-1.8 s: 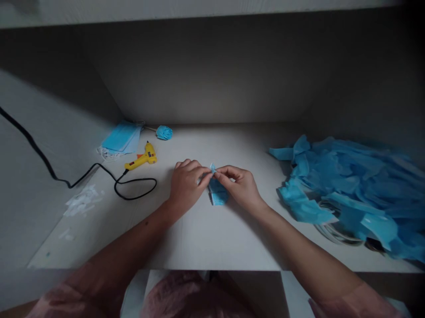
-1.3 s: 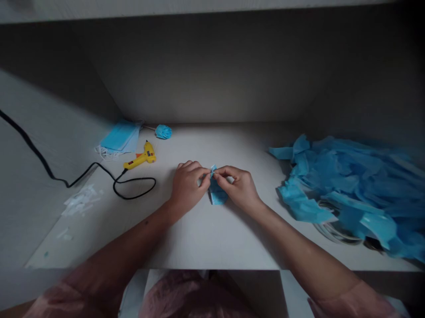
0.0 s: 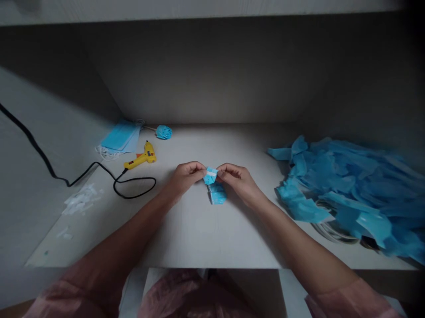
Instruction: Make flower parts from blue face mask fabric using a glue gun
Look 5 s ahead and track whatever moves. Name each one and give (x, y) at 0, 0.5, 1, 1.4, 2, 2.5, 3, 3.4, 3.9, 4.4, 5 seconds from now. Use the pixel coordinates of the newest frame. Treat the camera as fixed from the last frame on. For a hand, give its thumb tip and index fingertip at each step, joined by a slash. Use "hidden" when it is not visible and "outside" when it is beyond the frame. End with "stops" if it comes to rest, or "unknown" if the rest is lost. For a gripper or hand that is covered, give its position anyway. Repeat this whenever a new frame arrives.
small blue fabric petal: (211, 176) (210, 175) (211, 177) (210, 173) (212, 172) (213, 174) (213, 174) (214, 169) (219, 162) (225, 157) (226, 165)
small white tape backing strip: (212, 172) (211, 172) (213, 173) (210, 171) hidden hidden hidden (194, 156) (82, 204) hidden hidden
left hand: (208, 171)/(207, 174) (208, 171)/(206, 175) (208, 172)/(206, 176) (207, 169)/(205, 173) (208, 173)/(209, 174) (209, 173)/(211, 176) (208, 172)/(210, 176) (188, 155)/(190, 160) (81, 207)/(88, 208) (74, 213)/(76, 216) (197, 175)/(199, 173)
right hand: (217, 172)/(215, 177) (220, 171)/(216, 180) (215, 175)/(215, 180) (216, 173)/(216, 178) (215, 174)/(215, 179) (216, 176)/(215, 180) (216, 176)/(216, 180) (220, 170)/(221, 174) (226, 164)/(225, 167) (230, 159)/(231, 158) (230, 163)/(229, 163)

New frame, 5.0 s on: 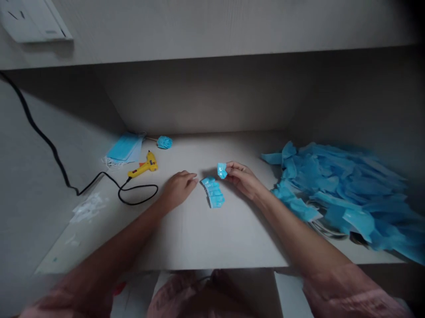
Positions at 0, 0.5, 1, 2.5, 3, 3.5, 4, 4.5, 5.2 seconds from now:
strip of blue fabric petals: (214, 193) (214, 193) (223, 180) (208, 168) (208, 168) (209, 168) (204, 165) (210, 165) (211, 167)
small blue fabric petal: (222, 170) (213, 177) (225, 163) hidden hidden hidden hidden hidden hidden
left hand: (196, 180)/(198, 179) (205, 178)/(206, 183) (221, 188)/(224, 185) (214, 176)/(216, 170) (214, 176)/(217, 170) (216, 181)/(217, 171) (211, 174)/(212, 168) (214, 178)/(214, 170) (212, 181)/(209, 171)
right hand: (225, 169)/(225, 169) (217, 175)/(216, 175) (229, 164)/(229, 162) (217, 182)/(212, 180) (218, 182)/(213, 181) (219, 182)/(213, 180) (227, 165)/(224, 161) (215, 178)/(220, 182) (218, 177)/(221, 185)

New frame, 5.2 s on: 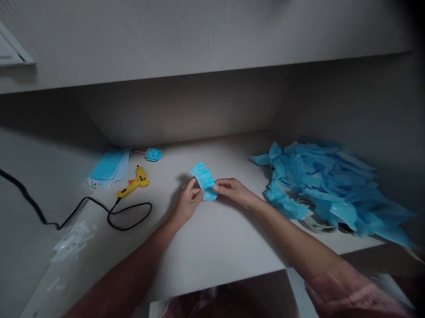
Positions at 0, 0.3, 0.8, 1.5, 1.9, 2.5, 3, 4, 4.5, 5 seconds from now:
strip of blue fabric petals: (205, 180) (209, 181) (207, 182) (208, 182) (208, 183) (213, 189) (212, 186) (208, 182) (203, 187) (204, 189)
left hand: (207, 192)/(203, 181) (206, 189)/(202, 176) (207, 190)/(202, 176) (206, 190)/(199, 173) (207, 190)/(200, 173) (209, 189)/(205, 176) (208, 187)/(203, 170) (199, 180)/(196, 169) (200, 180)/(196, 170) (204, 183)/(200, 174)
right hand: (213, 188)/(216, 194) (212, 192)/(215, 194) (213, 188)/(212, 189) (212, 194)/(208, 183) (213, 194)/(207, 183) (213, 190)/(209, 181) (215, 184)/(210, 181) (209, 182)/(207, 178) (206, 184)/(202, 181) (206, 184)/(201, 174)

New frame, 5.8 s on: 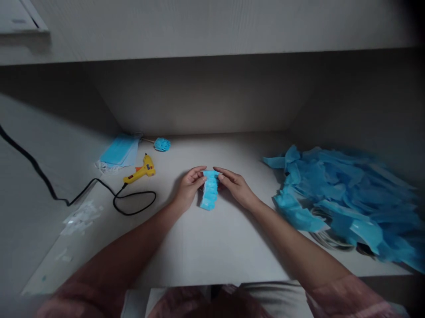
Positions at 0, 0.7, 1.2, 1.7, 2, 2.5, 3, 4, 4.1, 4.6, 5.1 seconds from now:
strip of blue fabric petals: (211, 190) (210, 189) (213, 186) (211, 183) (215, 181) (211, 179) (214, 177) (207, 170) (204, 166) stops
left hand: (207, 178)/(206, 168) (207, 177)/(205, 167) (209, 180)/(208, 169) (206, 177)/(202, 164) (210, 179)/(206, 167) (207, 178)/(203, 165) (210, 180)/(205, 166) (194, 172)/(189, 161) (193, 173)/(188, 160) (194, 176)/(189, 162) (197, 180)/(194, 166)
right hand: (217, 176)/(211, 169) (219, 174)/(214, 166) (215, 181)/(214, 167) (213, 183)/(212, 166) (216, 181)/(214, 167) (214, 182)/(215, 164) (217, 180)/(216, 164) (215, 176)/(213, 155) (213, 171)/(212, 151) (268, 173)/(254, 163) (306, 216)/(309, 217)

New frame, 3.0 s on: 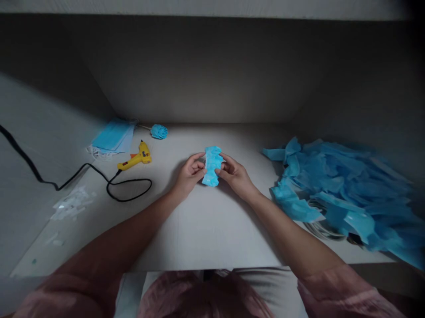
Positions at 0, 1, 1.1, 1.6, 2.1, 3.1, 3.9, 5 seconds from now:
strip of blue fabric petals: (212, 166) (205, 159) (203, 155) stops
blue mask fabric scrap: (293, 202) (293, 202) (293, 202) (293, 202) (293, 204) (216, 170) (232, 180) (253, 169)
left hand: (208, 169)/(204, 155) (193, 161)/(188, 149) (192, 161)/(187, 148) (192, 164)/(187, 150) (195, 169)/(193, 154) (208, 176)/(211, 169) (207, 175)/(209, 170) (207, 173)/(209, 166)
right hand: (216, 170)/(215, 154) (213, 166)/(213, 144) (212, 160)/(211, 140) (269, 163)/(256, 152) (303, 208)/(306, 208) (225, 177)/(218, 175) (229, 172)/(221, 164) (255, 157)/(253, 149)

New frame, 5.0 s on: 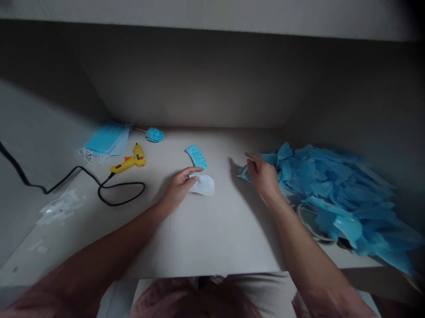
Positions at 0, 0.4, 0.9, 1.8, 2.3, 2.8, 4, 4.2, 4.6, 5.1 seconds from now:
blue mask fabric scrap: (245, 173) (239, 181) (249, 185) (249, 185) (255, 187) (225, 178) (202, 183) (202, 190) (206, 189) (199, 186)
white mask fabric piece: (203, 184) (203, 186) (196, 192) (193, 197) (182, 206) stops
left hand: (200, 177)/(203, 170) (200, 177)/(204, 173) (197, 174)/(201, 180) (198, 175)/(201, 180) (195, 174)/(197, 168) (209, 186)/(208, 194) (202, 177)/(195, 187) (206, 181)/(198, 191) (209, 182)/(200, 192) (204, 177)/(195, 188)
right hand: (248, 161)/(246, 153) (241, 164)/(245, 147) (243, 162)/(243, 151) (251, 159)/(248, 155) (262, 188)/(253, 180) (226, 168)/(225, 174) (213, 182)/(212, 156) (211, 187)/(204, 165) (217, 179)/(209, 177) (234, 166)/(228, 166)

